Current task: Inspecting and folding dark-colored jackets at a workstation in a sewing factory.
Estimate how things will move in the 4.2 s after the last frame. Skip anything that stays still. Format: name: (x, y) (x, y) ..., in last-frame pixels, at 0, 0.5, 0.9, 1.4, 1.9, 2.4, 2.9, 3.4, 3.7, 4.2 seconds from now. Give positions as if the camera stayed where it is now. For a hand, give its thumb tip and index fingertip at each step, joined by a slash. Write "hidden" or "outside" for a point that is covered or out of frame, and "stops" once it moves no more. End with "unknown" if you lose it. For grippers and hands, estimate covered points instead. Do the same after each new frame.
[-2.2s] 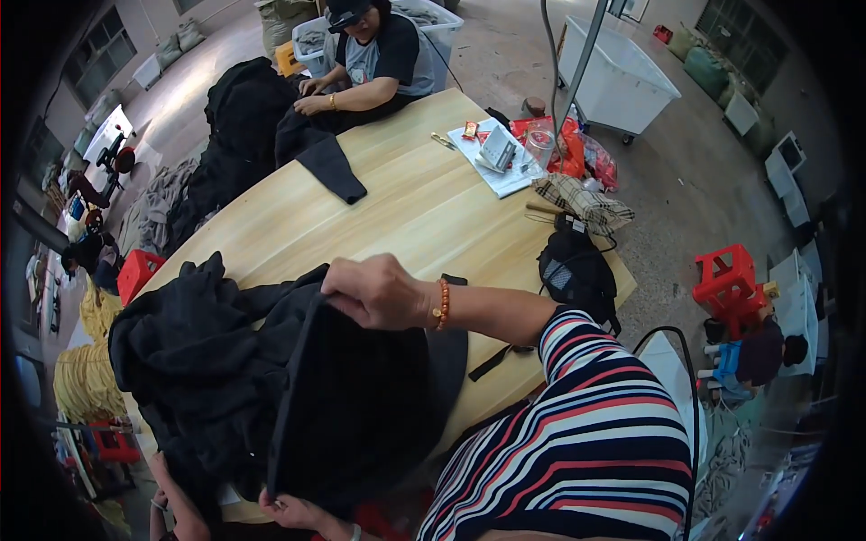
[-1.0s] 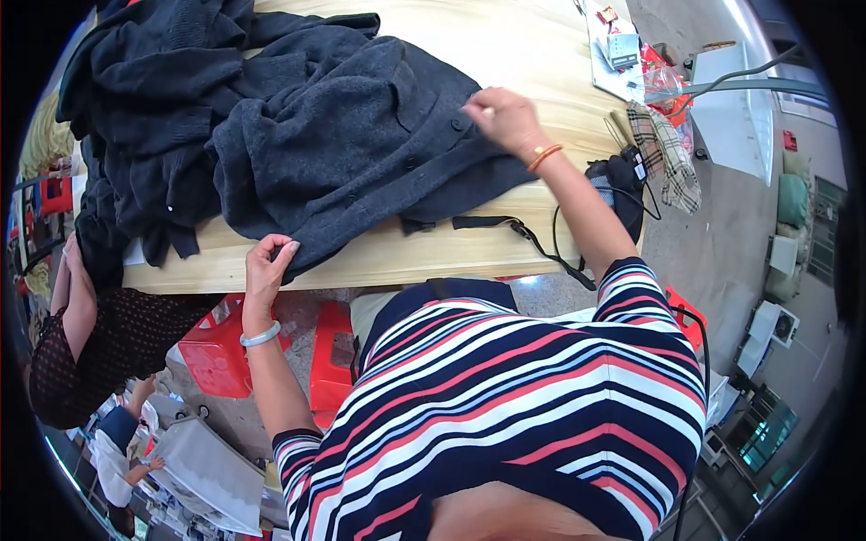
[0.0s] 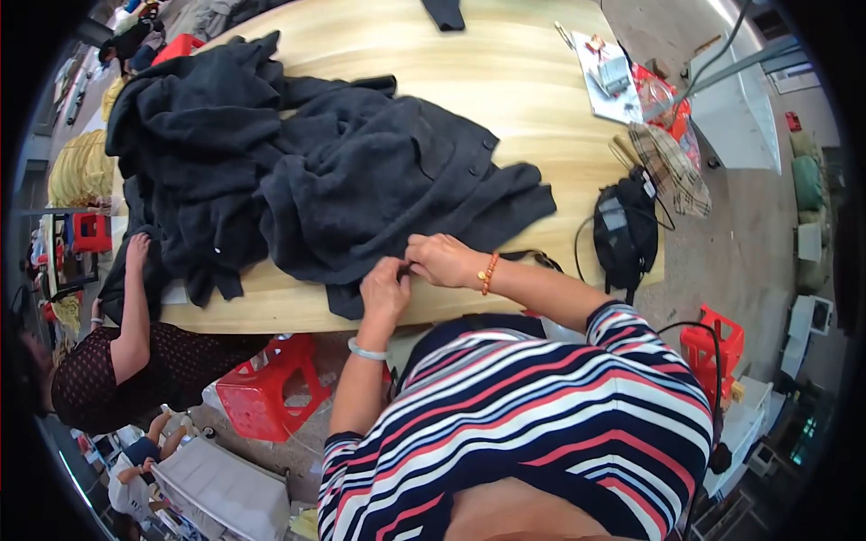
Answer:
left hand: (405, 274)/(403, 266) (377, 244)/(369, 246) (389, 243)/(390, 244) (398, 259)/(396, 239) (383, 254)/(388, 248) (410, 232)/(411, 222) (439, 216)/(438, 215) (436, 220)/(438, 220) (430, 236)/(433, 230) (407, 242)/(412, 239)
right hand: (413, 268)/(415, 264) (412, 275)/(409, 267) (406, 258)/(402, 253) (401, 252)/(403, 242) (409, 255)/(399, 250) (450, 238)/(453, 233) (451, 231)/(451, 227) (446, 232)/(442, 215) (449, 239)/(444, 229) (429, 252)/(429, 247)

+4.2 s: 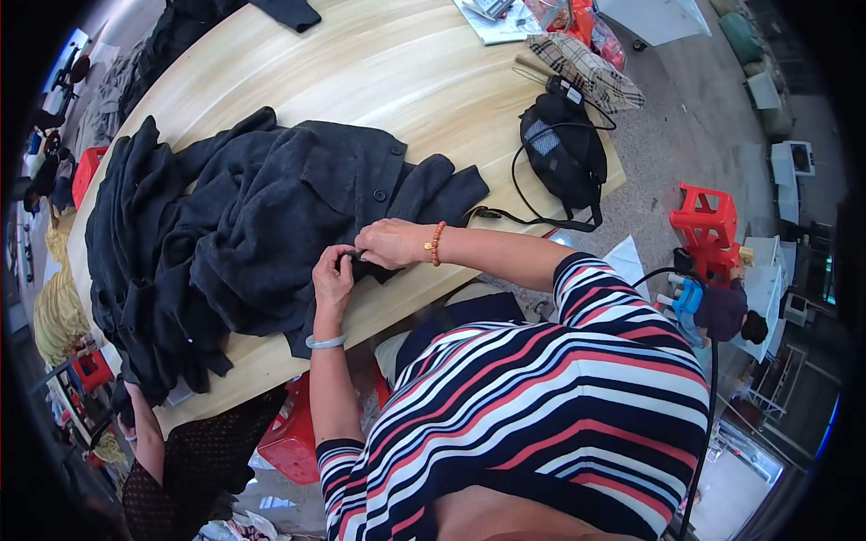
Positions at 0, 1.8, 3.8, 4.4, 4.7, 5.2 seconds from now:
dark gray buttoned knit jacket: (300, 223) (304, 230) (299, 241) (306, 240) (301, 242) (301, 234)
left hand: (346, 255)/(349, 250) (371, 233)/(374, 226) (409, 187)/(410, 190) (404, 183)/(404, 185) (405, 190)/(407, 190) (415, 211)/(408, 190)
right hand: (369, 257)/(367, 252) (393, 230)/(386, 229) (419, 200)/(415, 193) (425, 191)/(421, 188) (420, 200)/(412, 193) (422, 202)/(419, 193)

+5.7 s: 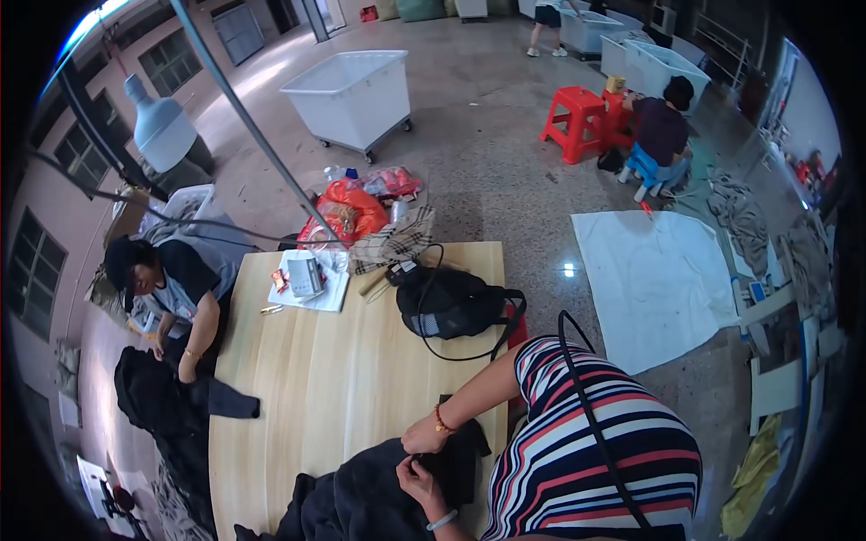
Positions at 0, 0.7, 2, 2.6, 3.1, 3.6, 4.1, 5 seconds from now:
dark gray buttoned knit jacket: (379, 494) (391, 522) (424, 508) (424, 530) hidden hidden hidden hidden
dark gray buttoned knit jacket: (327, 526) (327, 526) (327, 526) (327, 526) (327, 526) (378, 518) outside (327, 517)
left hand: (415, 461)/(412, 459) (410, 532)/(391, 531) (454, 512)/(434, 502) outside outside outside outside outside
right hand: (425, 448)/(421, 447) (399, 462)/(344, 458) (399, 483)/(408, 491) (390, 509)/(403, 511) outside (434, 520)/(431, 530) (406, 534)/(401, 534) (335, 517)/(307, 527)

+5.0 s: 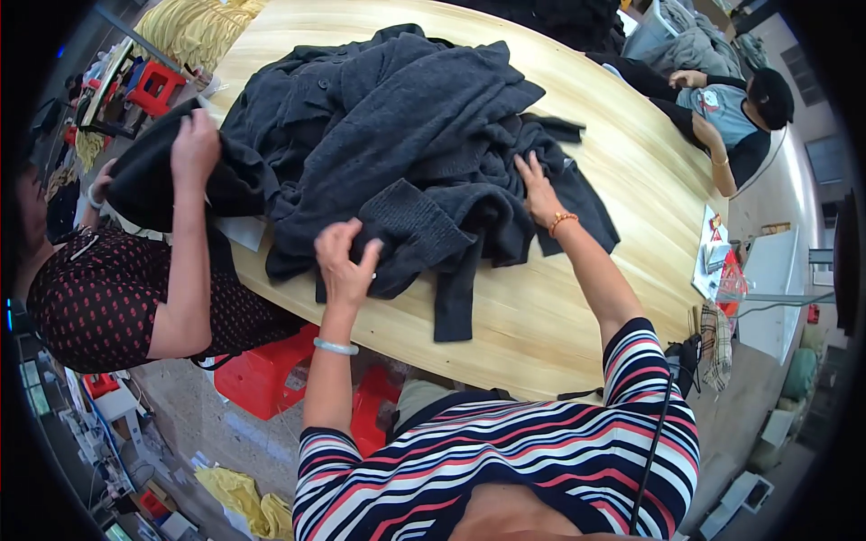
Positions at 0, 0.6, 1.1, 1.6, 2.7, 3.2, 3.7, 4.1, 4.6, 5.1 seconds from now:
dark gray buttoned knit jacket: (528, 189) (589, 265) stops
dark gray buttoned knit jacket: (399, 162) (472, 219) (594, 253) (586, 273) (587, 300) (586, 296) (590, 305) (596, 333) (634, 355) (706, 379)
left hand: (374, 245)/(350, 219) (529, 350)/(536, 338) (527, 360)/(523, 354) (454, 341)/(457, 325) unknown
right hand: (524, 198)/(517, 157) (538, 166)/(525, 159) (649, 254)/(640, 246) (603, 301)/(613, 284) (555, 371)/(545, 359) (549, 370)/(541, 359) (542, 377)/(534, 370) (524, 418)/(517, 415) (637, 328)/(663, 316) (739, 288)/(768, 277)

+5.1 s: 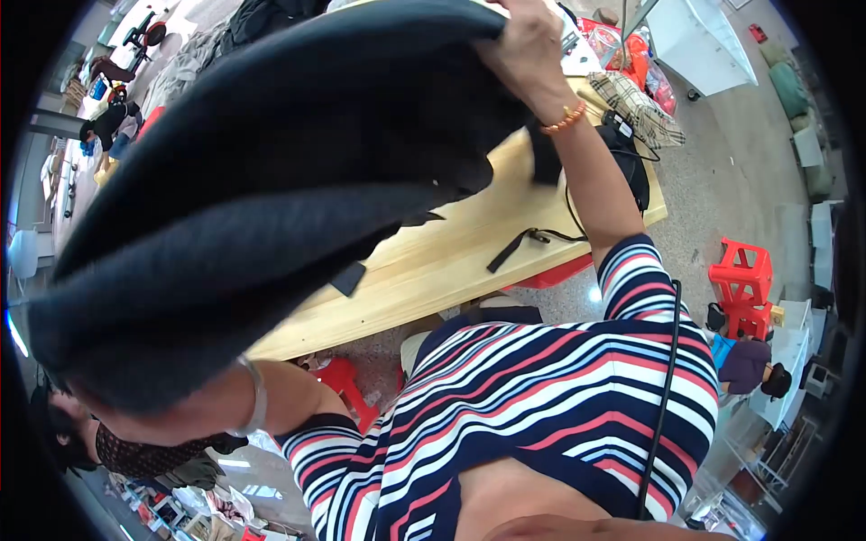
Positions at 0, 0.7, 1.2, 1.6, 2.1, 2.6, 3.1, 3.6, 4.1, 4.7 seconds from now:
dark gray buttoned knit jacket: (284, 176) (358, 232) (302, 259) (303, 264) (330, 276) (326, 284) (321, 235) (333, 248) (311, 266) (327, 265)
left hand: (125, 339)/(69, 337) (322, 231)/(293, 208) (178, 262)/(172, 262) (246, 280)/(223, 269) (307, 355)/(306, 350) (251, 337)/(264, 315) (356, 303)/(337, 275) (336, 355)/(328, 349) (259, 295)/(251, 295) (250, 260)/(243, 246)
right hand: (468, 28)/outside (341, 150)/(332, 149) (296, 134)/(283, 114) (364, 299)/(370, 287) (387, 357)/(388, 338) (359, 161)/(367, 149) (410, 229)/(388, 211) (441, 280)/(433, 268) (381, 270)/(390, 255) (375, 219)/(387, 216)

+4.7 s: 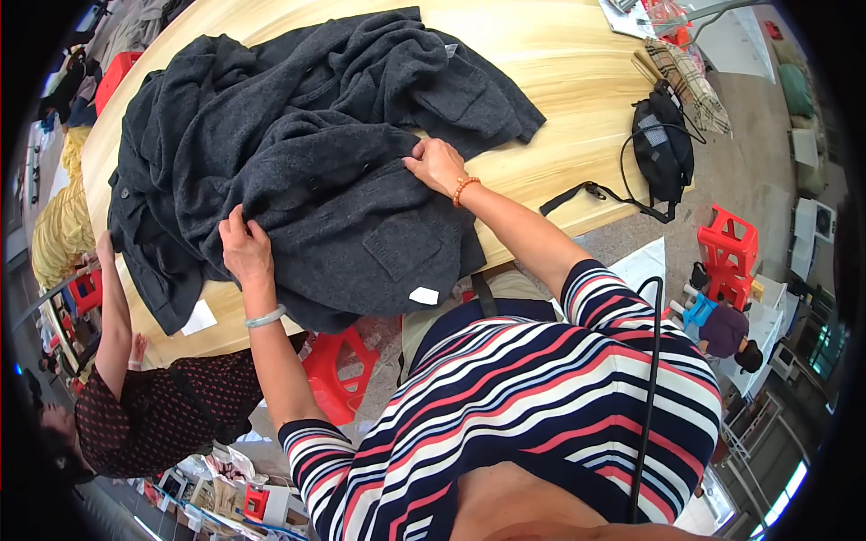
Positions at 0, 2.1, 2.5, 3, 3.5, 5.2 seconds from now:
dark gray buttoned knit jacket: (352, 216) (427, 172) (424, 163) (423, 158) (409, 170) (416, 154)
left hand: (249, 220)/(240, 203) (422, 245)/(414, 235) (412, 206)/(405, 192) (406, 177)/(402, 175) (420, 191)/(418, 190) (443, 160)/(441, 153)
right hand: (408, 158)/(420, 154) (435, 235)/(428, 227) (444, 220)/(441, 214) (436, 209)/(435, 199) (435, 204)/(426, 186) (468, 180)/(462, 174)

